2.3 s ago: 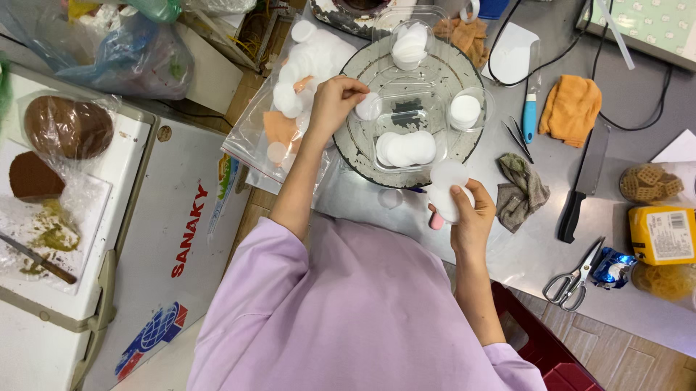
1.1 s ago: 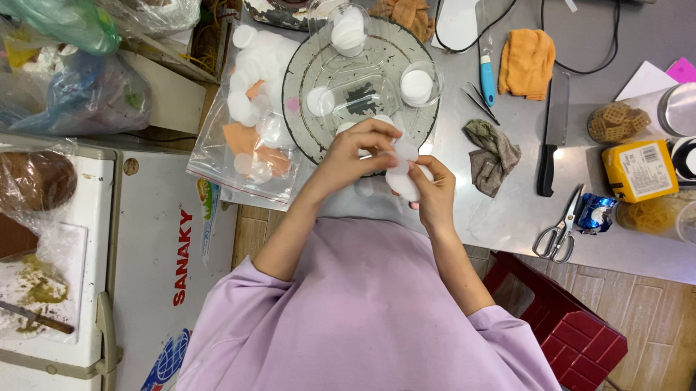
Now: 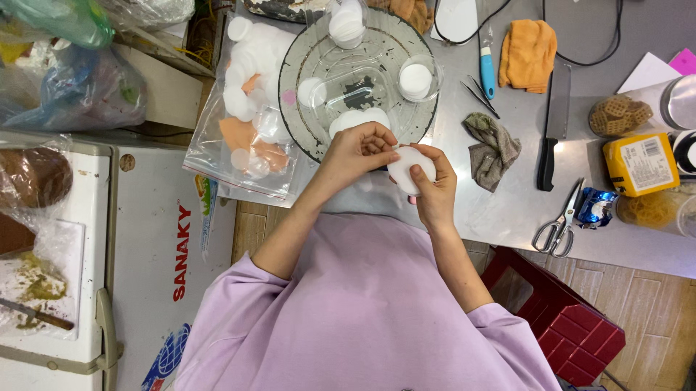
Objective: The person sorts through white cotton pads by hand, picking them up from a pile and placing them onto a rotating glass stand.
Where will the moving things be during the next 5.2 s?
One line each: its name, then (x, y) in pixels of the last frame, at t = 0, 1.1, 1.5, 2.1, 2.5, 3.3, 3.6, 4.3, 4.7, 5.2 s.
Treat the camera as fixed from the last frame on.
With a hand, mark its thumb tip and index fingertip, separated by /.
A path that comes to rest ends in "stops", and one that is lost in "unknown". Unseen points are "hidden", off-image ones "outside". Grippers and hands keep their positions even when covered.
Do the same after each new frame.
stack of white round pads: (412, 171) (415, 165) (413, 167) (410, 165) (402, 168) (413, 170) (414, 165) (434, 157) (429, 162) (400, 175)
white round pad: hidden (274, 81) (309, 98) (314, 92) stops
white round pad: hidden hidden hidden hidden (391, 156) (360, 118) (363, 127) hidden hidden hidden
white round pad: hidden hidden hidden hidden hidden hidden hidden hidden (408, 150) (389, 140)
left hand: (396, 155)/(393, 144) (276, 65)/(277, 53) (316, 84)/(316, 74) (319, 92)/(310, 90) (387, 160)/(380, 134) (361, 126)/(352, 108) (349, 130)/(359, 113) (420, 175)/(412, 151) (396, 149)/(397, 130) (372, 138)/(377, 115)
right hand: (413, 164)/(413, 149) (414, 158)/(419, 144) (411, 160)/(417, 145) (414, 158)/(413, 145) (404, 177)/(406, 138) (409, 163)/(411, 150) (449, 149)/(417, 138) (439, 157)/(451, 140) (437, 160)/(445, 145) (406, 162)/(400, 152)

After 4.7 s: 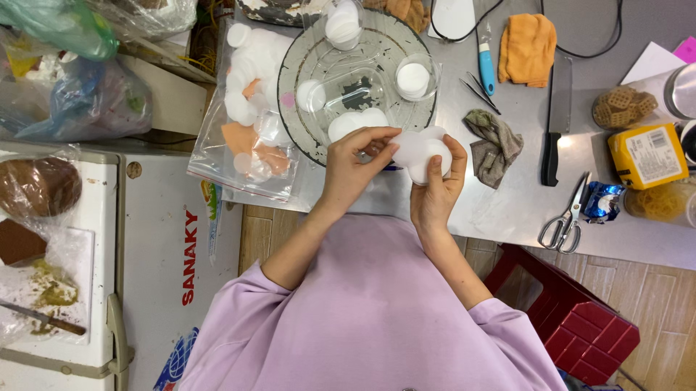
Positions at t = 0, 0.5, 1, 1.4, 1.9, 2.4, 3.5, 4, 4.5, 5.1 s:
stack of white round pads: (431, 159) (402, 173) (405, 179) (405, 186) (404, 188) (404, 189) (416, 182) (407, 184) (406, 185) (407, 177)
white round pad: (409, 148) (389, 139) (392, 156) (386, 171) (383, 173) (383, 173) (394, 161) (404, 159) (398, 156) (347, 127)
left hand: (395, 147)/(396, 128) (372, 137)/(375, 114) (370, 158)/(379, 131) (392, 166)/(396, 147) (386, 162)/(390, 144) (388, 163)/(389, 145) (374, 162)/(369, 134) (388, 156)/(369, 135) (384, 151)/(374, 127) (335, 131)/(332, 113)
right hand: (439, 157)/(447, 141) (407, 160)/(401, 150) (401, 158)/(399, 158) (395, 172)/(393, 167) (393, 176)/(392, 168) (393, 176)/(391, 168) (409, 168)/(409, 165) (406, 164)/(405, 164) (402, 171)/(400, 165) (399, 170)/(398, 162)

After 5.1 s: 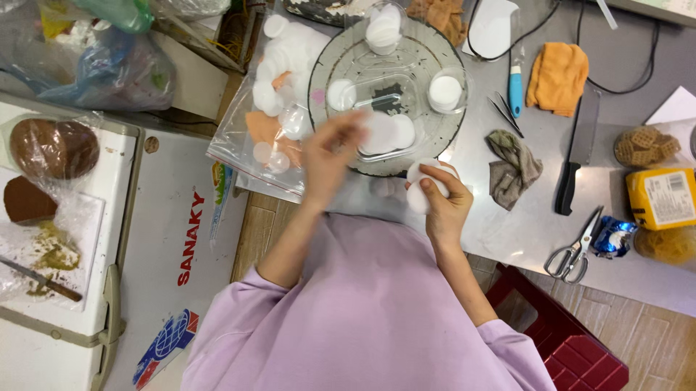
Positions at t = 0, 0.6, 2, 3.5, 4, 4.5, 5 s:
stack of white round pads: (427, 188) (434, 191) (428, 189) (439, 189) (440, 159) (440, 165) (450, 168)
white round pad: (377, 131) (340, 97) stops
white round pad: hidden hidden (423, 158) (377, 135) hidden hidden hidden
white round pad: hidden hidden hidden hidden hidden (414, 150) (310, 81)
left hand: (364, 133)/(364, 115) (335, 95)/(338, 81) (418, 157)/(413, 140) (380, 127)/(379, 123) (432, 168)/(420, 151) (412, 157)/(405, 140) (307, 73)/(305, 58)
right hand: (420, 179)/(420, 172) (430, 179)/(430, 170) (428, 168)/(440, 147) (443, 171)/(449, 151) (437, 175)/(463, 137) (433, 169)/(457, 140) (447, 173)/(470, 146)

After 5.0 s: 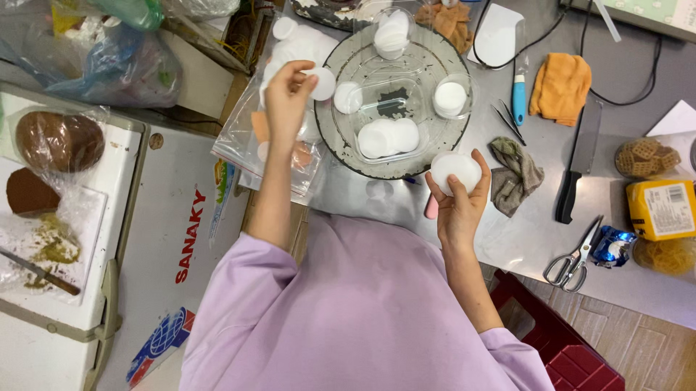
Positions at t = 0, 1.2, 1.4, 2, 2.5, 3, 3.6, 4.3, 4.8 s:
white round pad: (320, 84) (345, 95) stops
white round pad: hidden (428, 159) (416, 141) hidden hidden hidden hidden hidden hidden
white round pad: hidden hidden hidden (434, 161) (403, 130) hidden hidden hidden hidden
left hand: (316, 76)/(315, 61) (426, 160)/(425, 140) (411, 143)/(409, 126) (427, 162)/(414, 154) (398, 134)/(395, 131) (430, 166)/(423, 159) (420, 168)/(419, 163) (413, 160)/(411, 155) (420, 168)/(416, 164)
right hand: (452, 177)/(475, 151) (432, 171)/(454, 148) (437, 173)/(462, 150) (436, 170)/(458, 152) (444, 171)/(467, 155) (440, 169)/(461, 154) (445, 175)/(457, 159) (450, 174)/(466, 161) (444, 171)/(465, 157)

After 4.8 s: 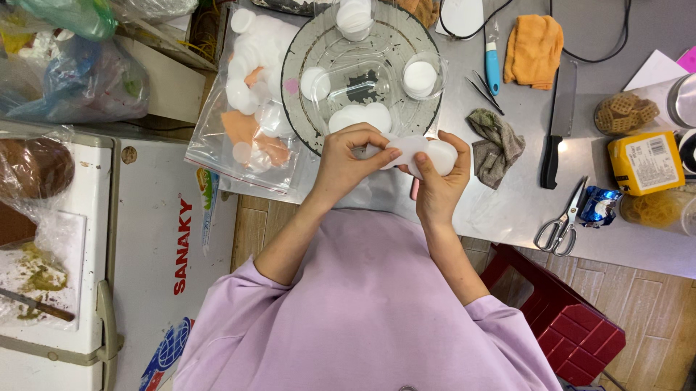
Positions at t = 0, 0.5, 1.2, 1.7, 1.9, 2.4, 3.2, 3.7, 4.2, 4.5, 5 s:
stack of white round pads: (435, 157) (440, 158) (413, 187) (402, 190) (399, 191) (401, 191) (402, 189) (415, 183) (414, 181) (410, 177) (401, 176)
white round pad: (406, 151) (405, 151) (379, 136) (388, 141) (385, 140) (382, 142) (381, 147) (281, 64) (313, 89) (311, 83) (299, 76)
white round pad: hidden hidden hidden hidden (399, 149) (402, 148) (402, 143) (404, 142) (406, 137) (401, 131) (345, 108)
left hand: (394, 152)/(390, 149) (394, 154)/(387, 151) (373, 140)/(365, 138) (385, 154)/(380, 146) (383, 152)/(384, 140) (387, 152)/(387, 139) (380, 146)/(380, 140) (268, 59)/(264, 55) (306, 82)/(307, 79) (309, 77)/(307, 71) (333, 102)/(333, 85)
right hand: (420, 152)/(440, 135) (427, 152)/(445, 134) (402, 192)/(411, 160) (388, 198)/(395, 155) (385, 199)/(390, 160) (388, 197)/(394, 157) (387, 194)/(396, 156) (401, 188)/(412, 150) (403, 185)/(413, 149) (398, 180)/(410, 143) (390, 179)/(398, 140)

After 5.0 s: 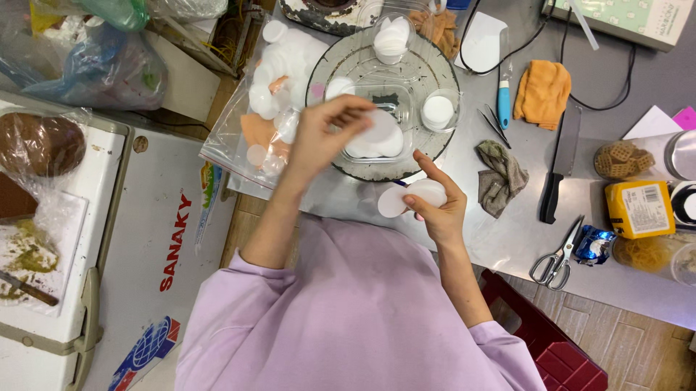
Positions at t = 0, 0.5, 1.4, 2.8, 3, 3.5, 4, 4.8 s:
stack of white round pads: (418, 197) (425, 198) (432, 178) (430, 175) (433, 175) (438, 180) (437, 180) (428, 181)
white round pad: (378, 126) (343, 91) stops
white round pad: hidden hidden hidden (419, 155) (398, 135) (381, 138) (382, 123) (382, 123)
left hand: (368, 118)/(370, 103) (342, 87)/(343, 74) (383, 132)/(388, 115) (411, 165)/(416, 139) (394, 144)/(390, 114) (376, 140)/(366, 115) (424, 195)/(416, 164) (309, 77)/(307, 60)
right hand: (406, 198)/(419, 162) (416, 197)/(429, 162) (424, 174)/(441, 150) (431, 180)/(441, 150) (429, 175)/(445, 153) (430, 175)/(446, 157) (433, 176)/(445, 158) (422, 181)/(438, 157)

